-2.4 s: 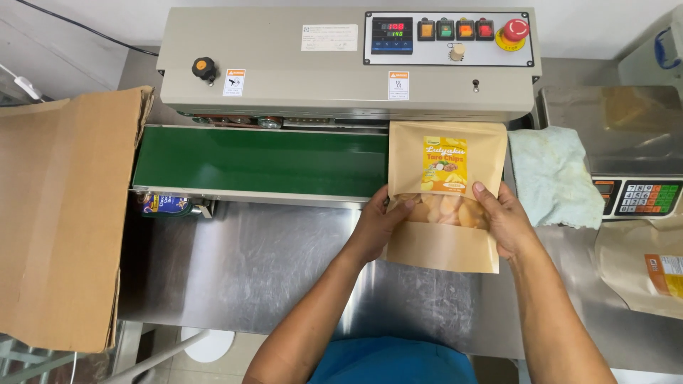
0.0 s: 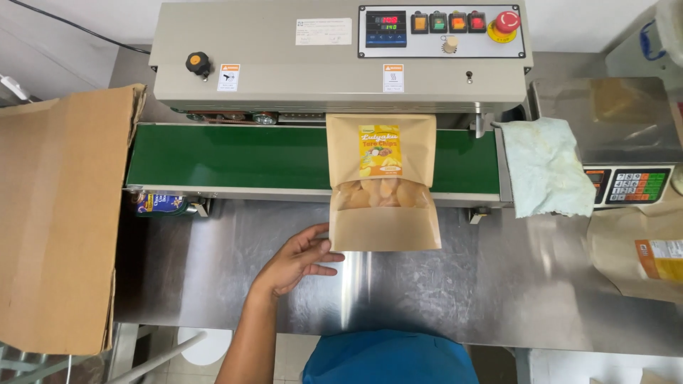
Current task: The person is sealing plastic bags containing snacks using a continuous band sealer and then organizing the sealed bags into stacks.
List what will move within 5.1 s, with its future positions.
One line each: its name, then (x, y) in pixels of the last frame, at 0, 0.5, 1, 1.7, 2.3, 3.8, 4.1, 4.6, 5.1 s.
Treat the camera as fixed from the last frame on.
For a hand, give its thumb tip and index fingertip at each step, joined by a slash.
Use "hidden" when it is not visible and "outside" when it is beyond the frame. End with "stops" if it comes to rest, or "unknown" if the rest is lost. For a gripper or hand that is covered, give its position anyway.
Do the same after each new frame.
kraft taro chips pouch with yellow label: (382, 182) (382, 182) (382, 182) (382, 182) (382, 182) (382, 182) (382, 182) (227, 201) (210, 197)
kraft taro chips pouch with yellow and orange label: (642, 255) (595, 286) (548, 317) (484, 258) (467, 205) (471, 277) (472, 274) (458, 273) (437, 250)
left hand: (329, 246)/(336, 229) (367, 310)/(370, 278) (455, 359)/(484, 326) (443, 286)/(448, 266) (431, 232)/(428, 201) (386, 279)/(387, 247) (246, 270)/(256, 245) (231, 234)/(231, 223) (217, 233)/(218, 224)

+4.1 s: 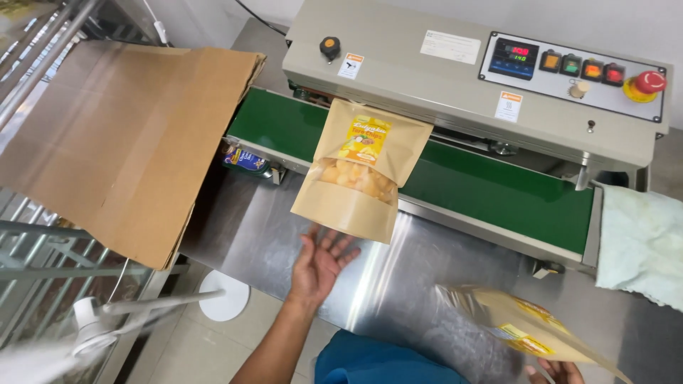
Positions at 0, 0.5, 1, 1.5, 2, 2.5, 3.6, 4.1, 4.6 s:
kraft taro chips pouch with yellow label: (359, 171) (347, 167) (336, 162) (326, 155) (282, 128) stops
kraft taro chips pouch with yellow and orange label: (523, 329) (512, 322) (499, 286) (518, 286) (549, 250) (558, 231) (530, 215) (500, 212) (500, 212)
left hand: (316, 241)/(329, 222) (318, 203)/(316, 195) (307, 199)/(305, 191) (287, 198)/(293, 189) (477, 281)/(481, 245) (488, 267)/(482, 227) (476, 263)/(463, 217) (429, 253)/(419, 219) (230, 213)/(247, 205)
right hand: (529, 368)/(556, 342) (517, 342)/(532, 331) (531, 335)/(529, 344) (561, 343)/(559, 351) (589, 307)/(587, 313) (604, 285)/(600, 290) (575, 253)/(573, 262) (561, 270)/(551, 272) (532, 309)/(508, 308)

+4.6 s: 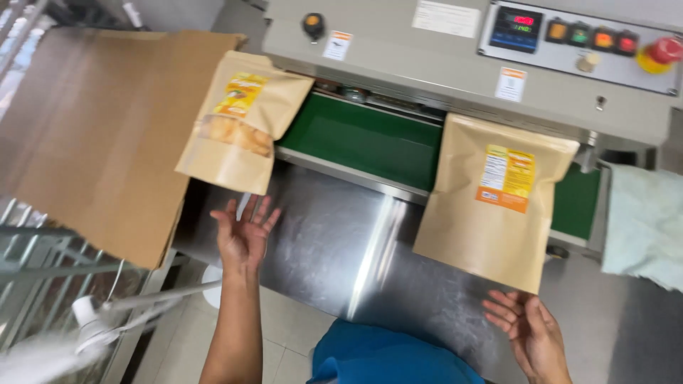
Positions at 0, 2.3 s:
kraft taro chips pouch with yellow label: (239, 123) outside
left hand: (216, 213)/(235, 202) (429, 332)/(404, 335)
right hand: (532, 296)/(508, 295) outside

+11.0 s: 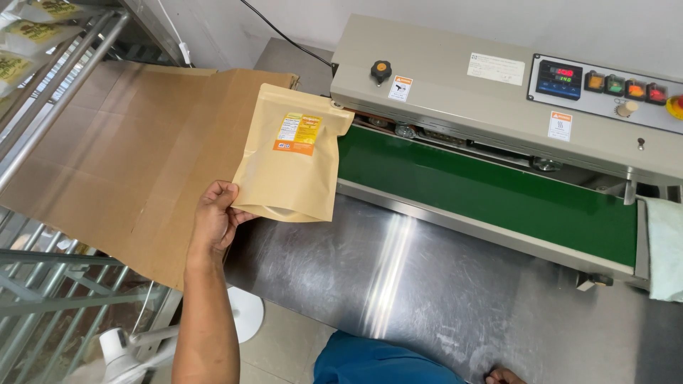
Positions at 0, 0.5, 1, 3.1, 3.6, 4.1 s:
kraft taro chips pouch with yellow and orange label: (291, 156) (282, 153) (256, 149) outside hidden hidden
left hand: (232, 187)/(234, 191) (221, 187)/(224, 191) (204, 196)/(204, 206) (497, 377)/(485, 374) outside outside

